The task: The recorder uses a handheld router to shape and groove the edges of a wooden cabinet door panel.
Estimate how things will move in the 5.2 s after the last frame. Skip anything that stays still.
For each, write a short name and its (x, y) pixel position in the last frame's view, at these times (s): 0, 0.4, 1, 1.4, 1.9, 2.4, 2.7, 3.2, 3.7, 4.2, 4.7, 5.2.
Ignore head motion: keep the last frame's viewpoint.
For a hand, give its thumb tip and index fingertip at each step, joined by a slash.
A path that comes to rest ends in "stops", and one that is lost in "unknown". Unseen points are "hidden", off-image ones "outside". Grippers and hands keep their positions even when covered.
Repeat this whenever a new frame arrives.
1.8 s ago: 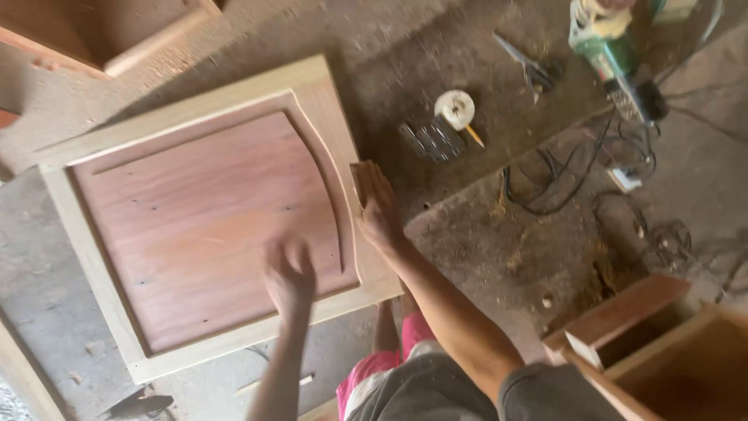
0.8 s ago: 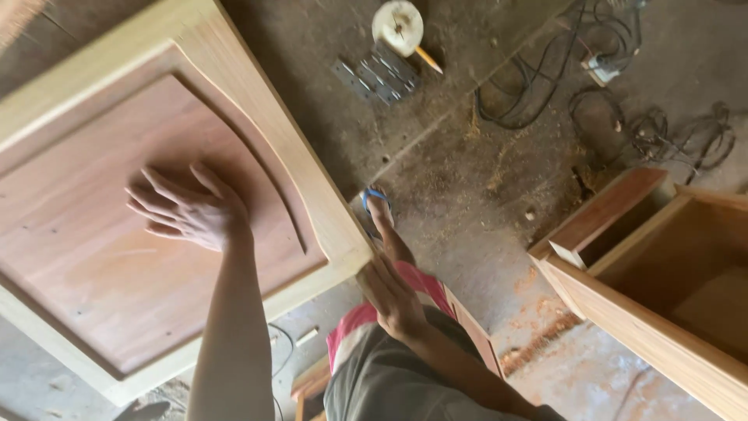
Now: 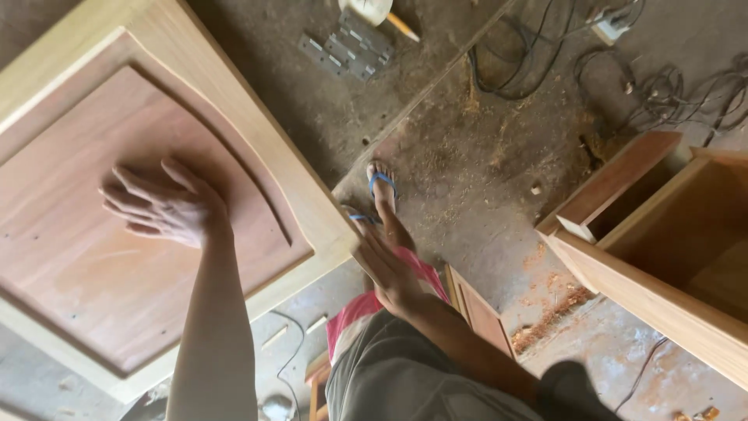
wooden cabinet door panel: (117, 208) (121, 219) (118, 203) (107, 205) (101, 222) (84, 206) (75, 190) (74, 205) (73, 192) (65, 174) (72, 189) (74, 203)
sanding block: (370, 260) (371, 272) (352, 242) (315, 203) (257, 140) (187, 53) (192, 43) (185, 40) outside (176, 25) outside outside
left hand: (164, 160)/(114, 170) (162, 160)/(112, 170) (164, 154)/(112, 164) (158, 148)/(101, 160) (160, 151)/(103, 161) (154, 153)/(92, 162) (155, 148)/(93, 153) (151, 151)/(88, 157) (145, 154)/(83, 161) (140, 152)/(75, 153) (144, 158)/(81, 163) (142, 157)/(83, 164)
right hand: (370, 258)/(356, 237) (360, 263)/(353, 247) (351, 238)/(338, 218) (315, 193)/(298, 168) (235, 100)/(223, 73) (181, 39)/(161, 3) (195, 44)/(174, 10) (166, 22)/outside (170, 11)/outside (175, 49)/(155, 13) (159, 25)/outside (145, 19)/outside

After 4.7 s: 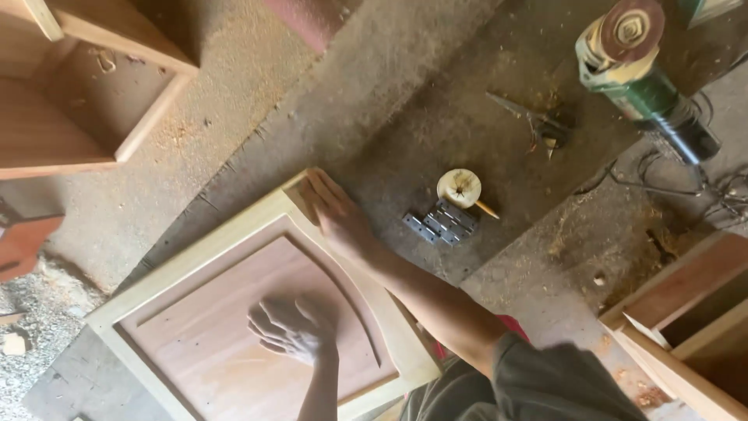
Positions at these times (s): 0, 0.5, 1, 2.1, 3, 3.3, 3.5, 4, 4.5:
wooden cabinet door panel: (257, 334) (257, 344) (256, 345) (255, 346) (259, 357) (263, 346) stops
sanding block: (311, 199) (300, 197) (311, 214) (301, 196) (391, 333) (409, 344) (469, 408) (463, 403) (428, 370)
right hand: (320, 219)/(313, 199) (313, 217)/(296, 193) (325, 232)/(317, 206) (324, 223)/(311, 193) (392, 329)/(385, 315) (414, 345)/(403, 330) (461, 403)/(453, 388) (456, 400)/(447, 385) (427, 365)/(424, 355)

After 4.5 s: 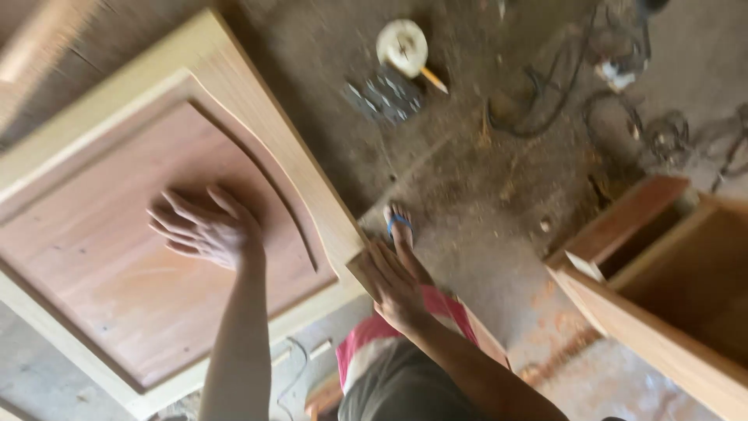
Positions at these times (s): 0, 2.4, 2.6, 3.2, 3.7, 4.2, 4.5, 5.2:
wooden cabinet door panel: (161, 225) (264, 242) (245, 226) (162, 244) (136, 206) (132, 208) (134, 202) (139, 199)
sanding block: (368, 271) hidden (353, 151) (344, 261) (332, 255) (371, 320) (370, 297) (308, 227)
left hand: (210, 180)/(162, 190) (331, 323)/(338, 313) (342, 280)/(358, 267) (204, 237)/(170, 254) (187, 200)/(143, 218) (187, 205)/(147, 222) stops

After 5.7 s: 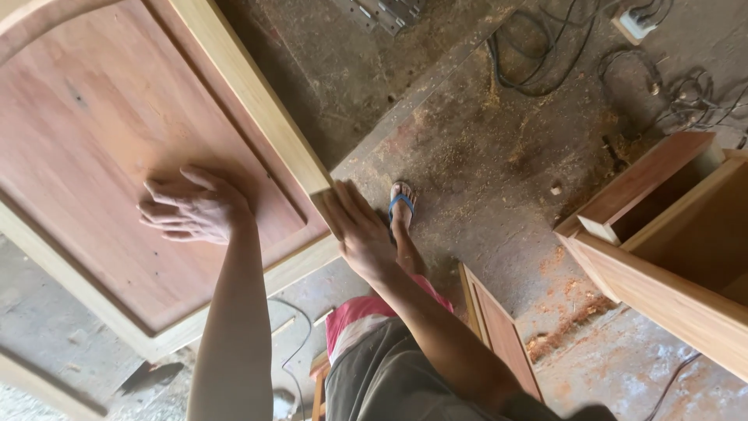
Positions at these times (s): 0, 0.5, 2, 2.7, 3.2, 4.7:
wooden cabinet door panel: (129, 152) (123, 159) (117, 160) (127, 164) (123, 158) (102, 161)
sanding block: (332, 210) (308, 193) (294, 175) (313, 210) (347, 252) (277, 165)
left hand: (181, 168)/(146, 186) (179, 168)/(142, 186) (173, 172)/(137, 193) (177, 174)/(140, 192) (177, 170)/(140, 189) (159, 158)/(112, 176)
right hand: (353, 225)/(332, 207) (328, 204)/(306, 185) (313, 198)/(304, 168) (341, 234)/(326, 200) (351, 248)/(345, 221) (279, 163)/(265, 131)

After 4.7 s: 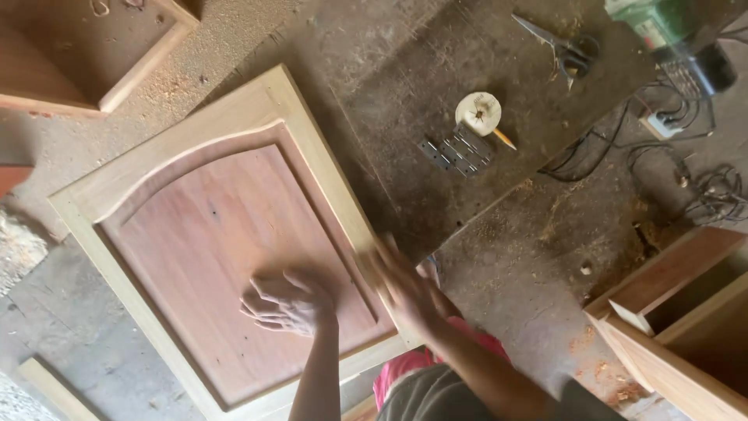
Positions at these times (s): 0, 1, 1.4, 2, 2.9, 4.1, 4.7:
sanding block: (374, 267) (282, 116) (296, 142) (275, 93) (275, 114) (381, 291) (325, 184)
right hand: (373, 262)/(370, 242) (292, 120)/(274, 95) (284, 106)/(274, 77) (290, 111)/(274, 80) (289, 100)/(265, 68) (392, 290)/(382, 262) (339, 197)/(330, 166)

